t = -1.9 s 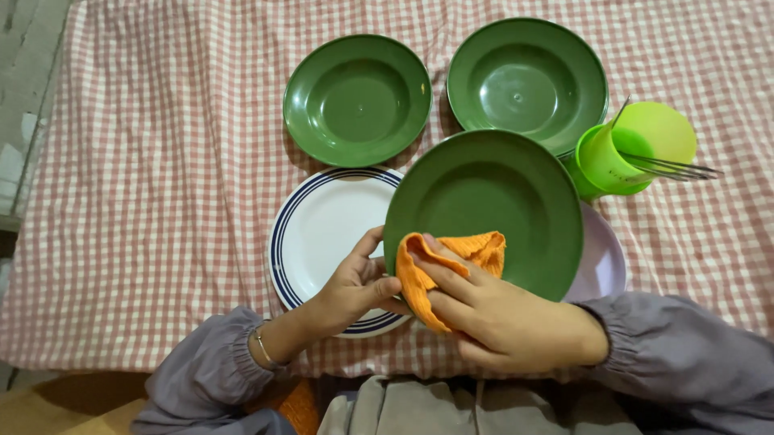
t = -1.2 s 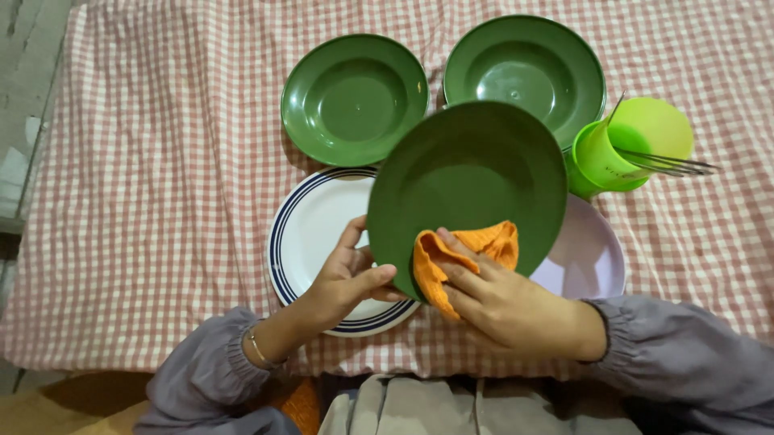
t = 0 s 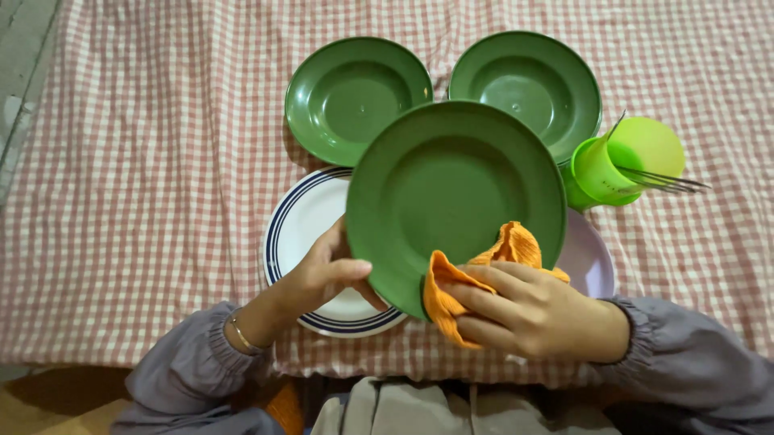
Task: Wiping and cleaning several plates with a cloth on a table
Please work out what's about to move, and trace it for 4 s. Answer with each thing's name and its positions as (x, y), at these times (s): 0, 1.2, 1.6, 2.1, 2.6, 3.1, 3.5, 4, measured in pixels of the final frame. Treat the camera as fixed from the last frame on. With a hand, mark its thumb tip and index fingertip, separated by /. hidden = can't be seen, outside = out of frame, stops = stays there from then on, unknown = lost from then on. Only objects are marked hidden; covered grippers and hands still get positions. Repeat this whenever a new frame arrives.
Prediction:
green plate: (456, 211) (428, 200) (429, 205) (438, 226) (465, 259) (451, 273) (454, 230) (415, 178)
orange cloth: (484, 275) (546, 151) (549, 179) (515, 169) (455, 242) (483, 196) (449, 275) (524, 211)
left hand: (371, 268)/(386, 216) (352, 262)/(346, 198) (356, 268)/(355, 207) (385, 289)/(397, 243) (396, 309)/(418, 274) (394, 323)/(424, 288) (389, 302)/(412, 270) (365, 283)/(383, 248)
right hand: (461, 324)/(468, 319) (530, 198)/(519, 162) (528, 221)/(514, 191) (509, 196)/(499, 164) (418, 314)/(410, 295) (471, 239)/(457, 216) (429, 327)/(415, 326) (504, 259)/(512, 246)

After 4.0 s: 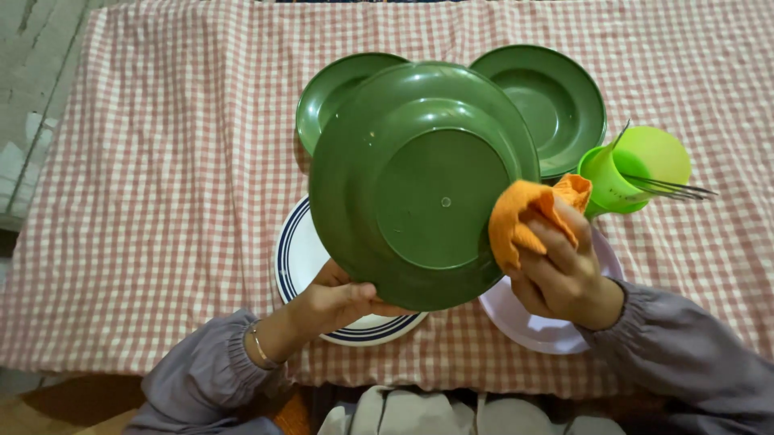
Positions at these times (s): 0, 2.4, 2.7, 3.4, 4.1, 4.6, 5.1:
green plate: (424, 186) (524, 277) (533, 280) stops
orange cloth: (532, 217) outside (708, 361) (527, 273) (665, 233) (637, 245) (651, 246)
lilac plastic plate: (547, 302) (677, 359) (591, 325) (346, 235) (220, 194) (237, 178) (237, 175)
stacked green cups with cutlery: (629, 172) (629, 172) (629, 172) (629, 172) (629, 172) (612, 175) (625, 171)
left hand: (374, 290)/(392, 255) (457, 310)/(501, 318) (463, 296)/(492, 256) (284, 249)/(285, 205) (173, 225)/(169, 204) (205, 216)/(186, 211) (297, 267)/(279, 254)
right hand: (512, 266)/(520, 252) (752, 352)/(749, 380) outside/(689, 405) (500, 323)/(495, 314) (641, 235)/(684, 185) (615, 215)/(641, 171) (632, 209)/(651, 192)

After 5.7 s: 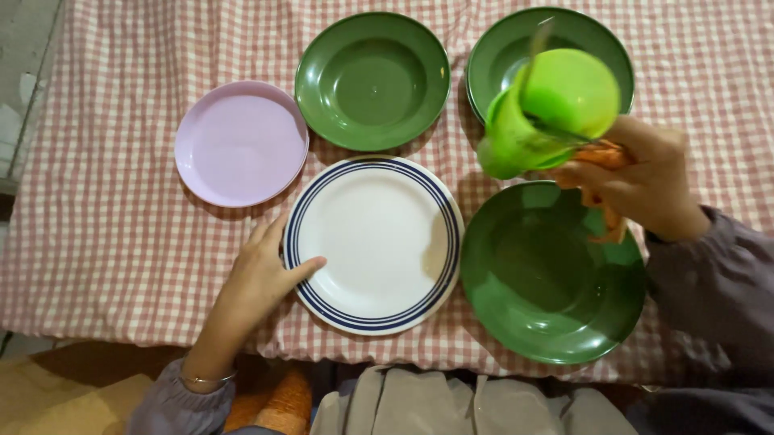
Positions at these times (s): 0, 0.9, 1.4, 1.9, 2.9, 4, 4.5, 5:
orange cloth: (602, 181) (691, 177) hidden hidden (745, 112) (735, 127) (706, 160) (704, 180)
stacked green cups with cutlery: (547, 115) (508, 122) stops
white plate with blue rings: (373, 244) (397, 239) stops
green plate: (550, 75) (550, 75) (550, 75) (550, 75) (550, 75) (650, 82) (645, 78) (645, 78)
left hand: (323, 262)/(286, 207) (106, 209)/(77, 197) (86, 230)/(60, 213) (133, 219)/(136, 238) (315, 187)/(313, 179) (325, 99)/(307, 106) (333, 173)/(326, 153) (300, 235)/(312, 198)
right hand: (557, 174)/(573, 128) (624, 154)/(670, 103) unknown

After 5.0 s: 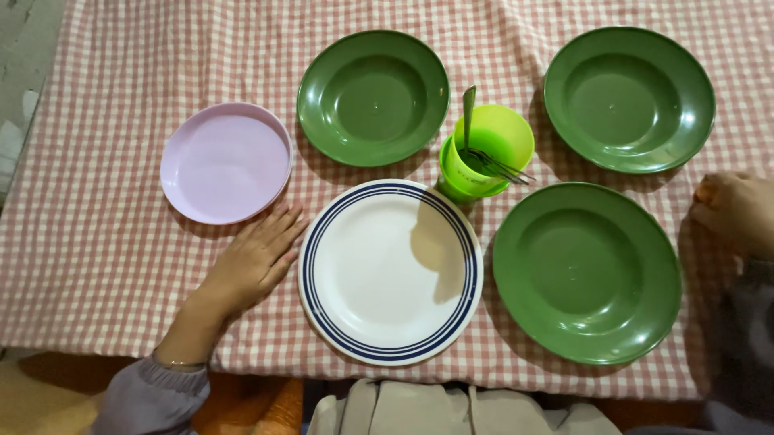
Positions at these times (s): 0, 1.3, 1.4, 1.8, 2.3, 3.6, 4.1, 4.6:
orange cloth: (703, 193) (708, 263) (677, 282) (535, 275) (458, 280) (435, 280) (422, 283) (359, 272)
stacked green cups with cutlery: (485, 152) (485, 152) (485, 152) (485, 152) (485, 152) (485, 152) (507, 106) (499, 98)
white plate with blue rings: (391, 271) (373, 270) (379, 283) (431, 326) (470, 311) (420, 288) (403, 294) (324, 304)
left hand: (295, 253)/(308, 216) (291, 257)/(283, 232) (294, 280)/(272, 230) (349, 313)/(322, 259) (399, 280)/(395, 238) (355, 247)/(374, 227) (334, 244)/(355, 210) (268, 232)/(290, 173)
right hand: (696, 207)/(703, 208) (721, 178)/(688, 185) (693, 243)/(670, 202) (550, 300)/(548, 217) (455, 337)/(423, 296) (494, 177)/(582, 92) (477, 143)/(530, 55) (461, 161)/(462, 162)

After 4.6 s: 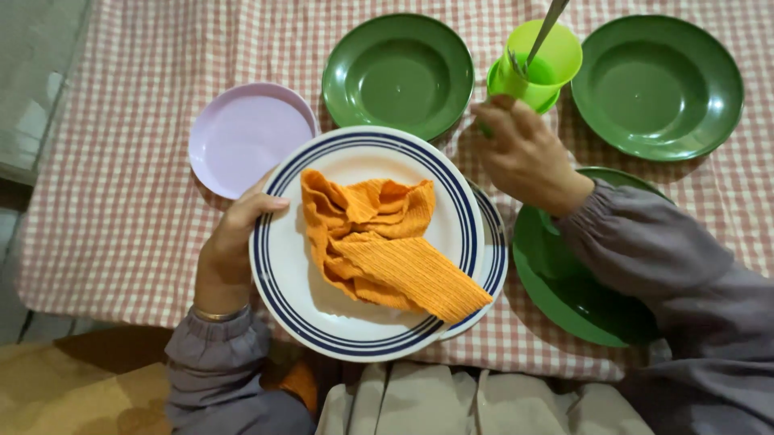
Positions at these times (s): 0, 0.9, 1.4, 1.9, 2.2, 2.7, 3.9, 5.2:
orange cloth: (377, 245) (366, 222) (378, 231) (436, 236) (461, 259) (484, 196) (401, 261) (442, 248)
white plate with blue rings: (366, 243) (357, 223) (364, 231) (429, 237) (483, 241) (445, 204) (435, 208) (416, 191)
white plate with blue rings: (435, 254) (435, 254) (436, 207) (411, 204) (395, 202) (395, 202) hidden hidden
left hand: (294, 201)/(313, 148) (273, 194)/(286, 141) (288, 200)/(302, 147) (343, 211)/(370, 195) (389, 216)/(379, 181) (359, 199)/(376, 173) (332, 185)/(360, 168) (315, 180)/(352, 164)
right hand: (477, 145)/(478, 146) (450, 170)/(450, 164) (448, 138)/(457, 129) (469, 243)/(467, 161) (455, 314)/(420, 251) (499, 229)/(465, 204) (435, 298)/(407, 291) (458, 285)/(448, 276)

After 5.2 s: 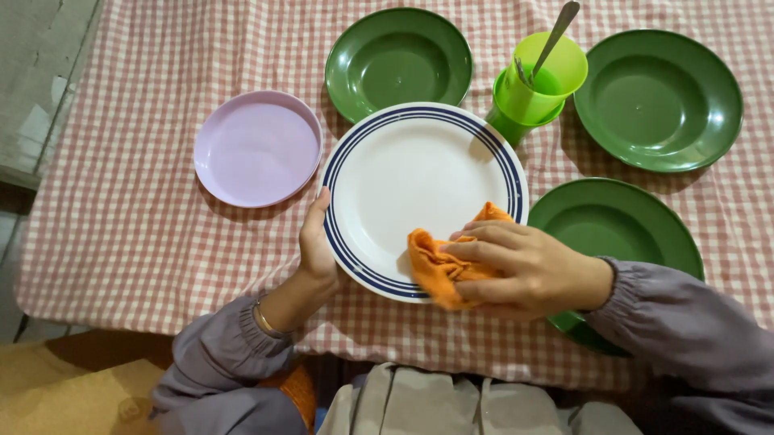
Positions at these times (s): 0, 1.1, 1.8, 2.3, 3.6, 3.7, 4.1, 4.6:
orange cloth: (453, 260) (457, 269) (486, 193) (449, 176) (458, 180) (430, 183) (393, 237) (409, 199)
white plate with blue rings: (424, 202) (429, 206) (431, 213) (445, 240) (440, 228) (444, 236) (444, 228) (453, 234)
left hand: (324, 190)/(361, 174) (326, 185)/(370, 171) (336, 187)/(376, 173) (349, 200)/(378, 179) (346, 198)/(387, 184) (352, 200)/(391, 182) (343, 189)/(405, 196) (338, 192)/(403, 187)
right hand: (469, 298)/(459, 289) (460, 299)/(450, 295) (480, 222)/(455, 187) (436, 202)/(411, 170) (441, 209)/(428, 181) (420, 215)/(400, 192) (399, 278)/(374, 256) (406, 232)/(383, 204)

